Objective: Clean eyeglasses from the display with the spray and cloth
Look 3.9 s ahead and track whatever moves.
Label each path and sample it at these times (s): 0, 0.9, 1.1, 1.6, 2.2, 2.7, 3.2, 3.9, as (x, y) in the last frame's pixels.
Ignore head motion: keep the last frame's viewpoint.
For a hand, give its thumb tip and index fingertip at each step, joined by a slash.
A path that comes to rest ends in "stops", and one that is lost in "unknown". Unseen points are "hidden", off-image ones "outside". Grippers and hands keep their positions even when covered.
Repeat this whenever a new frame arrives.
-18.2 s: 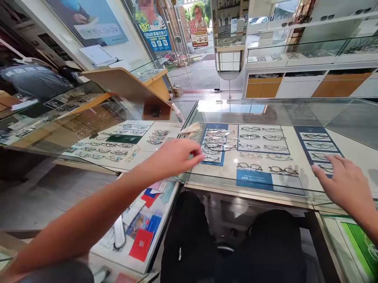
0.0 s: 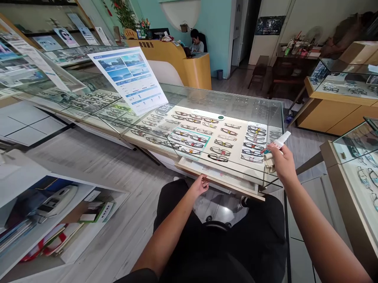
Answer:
small white spray bottle: (278, 144) (239, 138) (205, 137) (196, 125) (186, 119) stops
beige cleaning cloth: (270, 163) (242, 154) (211, 151) (211, 137) (215, 133) (221, 133) (226, 125) (217, 131)
white display case drawer with wooden front: (220, 178) (213, 189) stops
left hand: (207, 176)/(204, 179) (200, 227)/(194, 229) (189, 158)/(188, 153) (200, 127)/(199, 127) (192, 121)/(189, 123) (207, 141)/(209, 138) (220, 139)/(220, 141) (250, 185)/(245, 185)
right hand: (268, 145)/(266, 148) (231, 142)/(235, 143) (201, 145)/(208, 145) (204, 136)/(205, 125) (218, 126)/(217, 128) (225, 138)/(226, 136) (242, 111)/(240, 114) (273, 128)/(277, 126)

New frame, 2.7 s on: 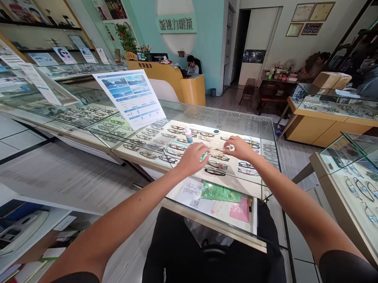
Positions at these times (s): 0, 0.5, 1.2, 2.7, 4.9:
beige cleaning cloth: (220, 147) (225, 139) (219, 142) stops
clear pink-framed eyeglasses: (247, 172) (247, 172) (247, 172) (248, 211) (250, 166)
dark blue-framed eyeglasses: (247, 166) (247, 166) (247, 166) (249, 201) (249, 157)
left hand: (207, 154)/(209, 151) (219, 153)/(219, 155) (250, 199)/(246, 199) (242, 206)/(238, 207) (249, 159)/(250, 158)
right hand: (224, 151)/(225, 149) (238, 127)/(236, 129) (267, 142)/(270, 140) (267, 142)/(276, 138) (270, 140)/(276, 140)

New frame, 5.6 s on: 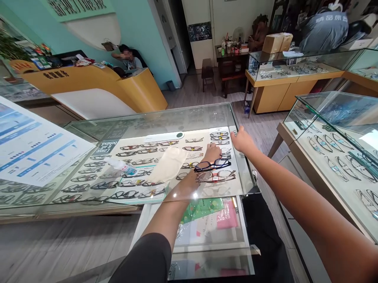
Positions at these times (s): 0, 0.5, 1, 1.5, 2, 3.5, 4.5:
bunch of black eyeglasses with orange tag: (221, 153) (213, 180) (191, 252) (217, 146) (220, 147) (211, 152) (211, 152)

